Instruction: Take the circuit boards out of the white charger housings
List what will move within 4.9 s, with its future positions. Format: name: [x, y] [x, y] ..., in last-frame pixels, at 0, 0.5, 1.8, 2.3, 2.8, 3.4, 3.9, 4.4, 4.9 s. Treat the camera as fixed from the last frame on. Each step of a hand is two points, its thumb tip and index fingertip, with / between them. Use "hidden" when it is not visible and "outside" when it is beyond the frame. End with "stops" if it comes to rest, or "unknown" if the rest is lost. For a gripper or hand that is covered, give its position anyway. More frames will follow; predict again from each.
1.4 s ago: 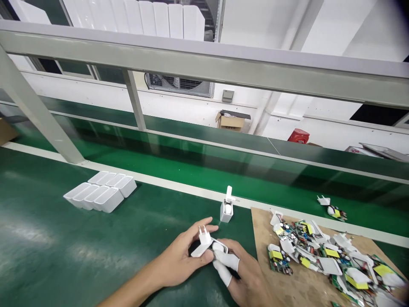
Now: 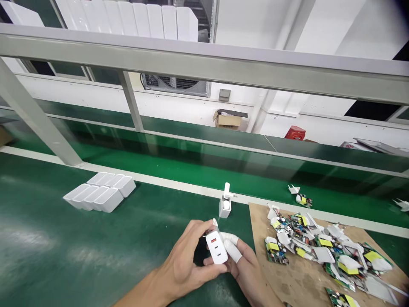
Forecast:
white charger housing: [216, 247] [218, 239] [216, 205] stops
circuit board with plug cap: [218, 233] [225, 227] [217, 201] stops
white charger housing: hidden hidden [119, 185] [196, 233] [202, 249] [208, 241] stops
circuit board with plug cap: [275, 251] [275, 251] [233, 256] [221, 253] [222, 247] [232, 229] [220, 240] stops
left hand: [220, 264]/[214, 223] [220, 274]/[212, 215] [135, 187]/[136, 178] [186, 238]/[194, 242] [191, 249]/[199, 250] [209, 273]/[213, 223] [204, 240]/[214, 222] [202, 241]/[216, 223] [203, 243]/[216, 225]
right hand: [228, 242]/[215, 236] [229, 246]/[224, 234] [232, 259]/[228, 237] [235, 269]/[223, 235] [235, 259]/[226, 231] [241, 240]/[238, 219] [235, 258]/[228, 232] [233, 257]/[229, 229] [233, 258]/[231, 227]

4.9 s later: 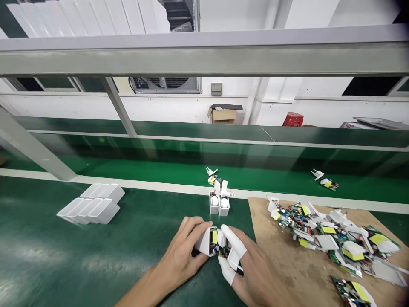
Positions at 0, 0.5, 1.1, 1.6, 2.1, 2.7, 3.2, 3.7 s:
white charger housing: [206, 241] [206, 242] [212, 243] [209, 248] [215, 256] [217, 244] [211, 251] [212, 253]
circuit board with plug cap: [219, 242] [218, 242] [213, 239] [208, 244] [211, 240] [215, 235] [209, 246] hidden
circuit board with plug cap: [214, 181] [214, 181] [214, 181] [189, 169] [291, 255] [268, 243] stops
left hand: [202, 245]/[213, 226] [204, 246]/[215, 227] [206, 253]/[218, 235] [196, 166]/[192, 161] [310, 282]/[318, 237] outside/[202, 213] [203, 253]/[198, 214] [215, 271]/[203, 224]
right hand: [232, 258]/[226, 227] [234, 261]/[223, 229] [222, 260]/[211, 242] [215, 262]/[202, 253] [216, 263]/[212, 253] [225, 258]/[212, 245] [218, 261]/[210, 246] [222, 246]/[211, 242]

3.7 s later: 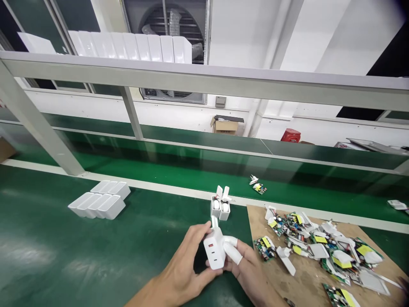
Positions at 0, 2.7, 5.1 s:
white charger housing: [215, 250] [209, 210] [209, 210]
white charger housing: hidden [111, 197] [200, 243]
left hand: [217, 267]/[209, 221] [140, 207]/[139, 196] [210, 255]/[205, 232]
right hand: [225, 243]/[213, 241] [223, 262]/[211, 248] unknown

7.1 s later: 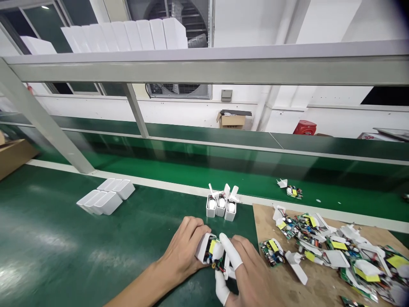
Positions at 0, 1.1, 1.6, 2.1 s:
white charger housing: [205, 248] [207, 244] [210, 244] [216, 251]
circuit board with plug cap: [215, 253] [207, 241] [208, 241] hidden
left hand: [215, 251]/[212, 233] [203, 241]/[207, 223] [198, 225]/[205, 227] [213, 262]/[211, 230]
right hand: [231, 266]/[220, 237] [223, 259]/[207, 249] [222, 260]/[206, 242] [228, 245]/[214, 241]

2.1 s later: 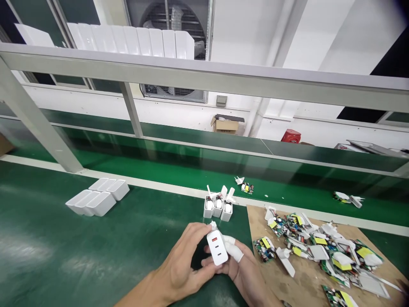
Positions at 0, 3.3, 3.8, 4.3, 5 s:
white charger housing: hidden hidden hidden [121, 214] [204, 229]
left hand: [214, 258]/[214, 227] [120, 182]/[112, 174] [136, 198]/[131, 189] [133, 218]/[131, 222] [202, 249]/[204, 208]

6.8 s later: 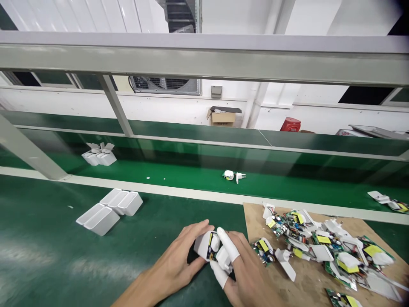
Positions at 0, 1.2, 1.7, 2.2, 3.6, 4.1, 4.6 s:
white charger housing: [204, 245] hidden [199, 238] [200, 247] [196, 243] stops
circuit board with plug cap: [229, 176] [211, 171] [261, 223] [256, 228] stops
left hand: [202, 253]/[207, 221] [223, 176]/[214, 164] [264, 240]/[265, 210] [197, 262]/[211, 237] [194, 253]/[204, 231] stops

